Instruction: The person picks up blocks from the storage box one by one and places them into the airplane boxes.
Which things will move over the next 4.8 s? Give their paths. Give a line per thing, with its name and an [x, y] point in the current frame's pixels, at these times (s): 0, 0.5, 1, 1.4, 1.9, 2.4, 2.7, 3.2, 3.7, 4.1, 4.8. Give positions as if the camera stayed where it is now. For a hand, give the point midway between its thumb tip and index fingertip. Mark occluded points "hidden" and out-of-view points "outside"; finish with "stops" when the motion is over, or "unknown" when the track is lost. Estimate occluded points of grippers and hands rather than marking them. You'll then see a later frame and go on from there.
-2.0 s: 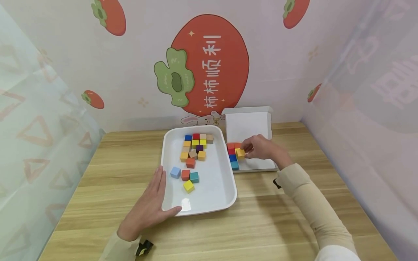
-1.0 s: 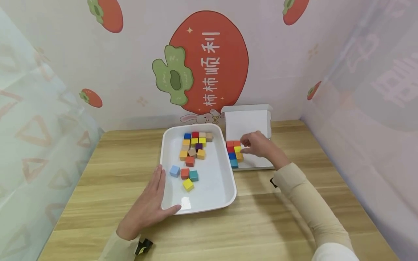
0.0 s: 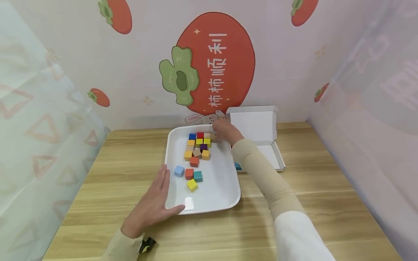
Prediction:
plain wooden block: [213, 136] [213, 138] [218, 137] [234, 140] [248, 156] [246, 162] stops
right hand: [213, 137] [211, 138] [217, 139] [233, 144] [249, 159] [246, 166] [247, 166] [244, 161] [218, 169] [204, 178] [203, 173]

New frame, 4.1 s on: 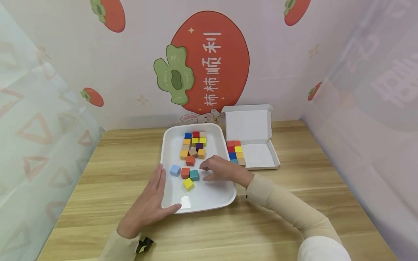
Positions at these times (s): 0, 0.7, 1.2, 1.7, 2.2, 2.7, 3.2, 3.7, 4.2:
teal block: [194, 175] [198, 169] [230, 146] [249, 142] [245, 144] stops
right hand: [200, 177] [199, 172] [232, 149] [252, 144] [248, 146] [247, 145] [235, 138] [206, 135] [203, 149]

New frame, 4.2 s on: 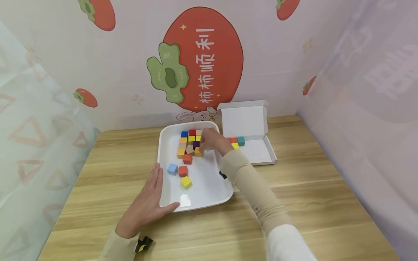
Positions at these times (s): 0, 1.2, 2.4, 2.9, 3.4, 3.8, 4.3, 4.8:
orange block: [199, 152] [226, 134] [242, 146] stops
yellow block: [186, 183] [186, 183] [186, 183] [186, 183] [186, 183] [186, 183] [185, 183] [202, 165]
right hand: [199, 147] [228, 137] [244, 148] [234, 139] [204, 150] [188, 180] [185, 184] [204, 168]

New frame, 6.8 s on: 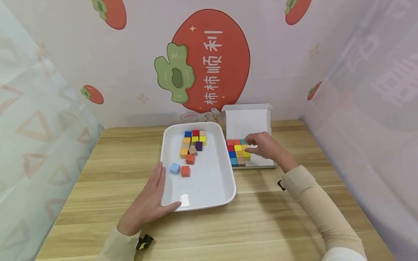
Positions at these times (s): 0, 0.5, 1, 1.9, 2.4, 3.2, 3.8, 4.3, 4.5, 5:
red-orange block: [185, 171] [185, 171] [185, 171] [194, 169] [229, 155] [249, 161] stops
right hand: [245, 148] [214, 153] [191, 173] [193, 172] [232, 159] [252, 162] [252, 159] [225, 132] [213, 130] [204, 138]

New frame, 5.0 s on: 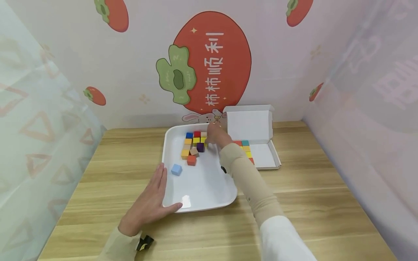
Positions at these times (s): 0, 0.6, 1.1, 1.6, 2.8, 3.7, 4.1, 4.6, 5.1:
yellow block: [204, 141] [202, 141] [207, 132] [235, 133] [252, 143] stops
right hand: [205, 139] [203, 142] [208, 134] [237, 135] [255, 145] [240, 129] [215, 125] [203, 131] [201, 137]

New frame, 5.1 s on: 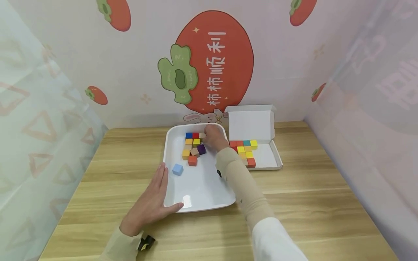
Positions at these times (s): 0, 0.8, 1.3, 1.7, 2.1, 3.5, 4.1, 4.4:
plain wooden block: [202, 136] [210, 128] [240, 134] [257, 144] [256, 149] stops
right hand: [202, 137] [208, 129] [242, 136] [259, 145] [257, 149] [226, 137] [202, 140] [201, 147]

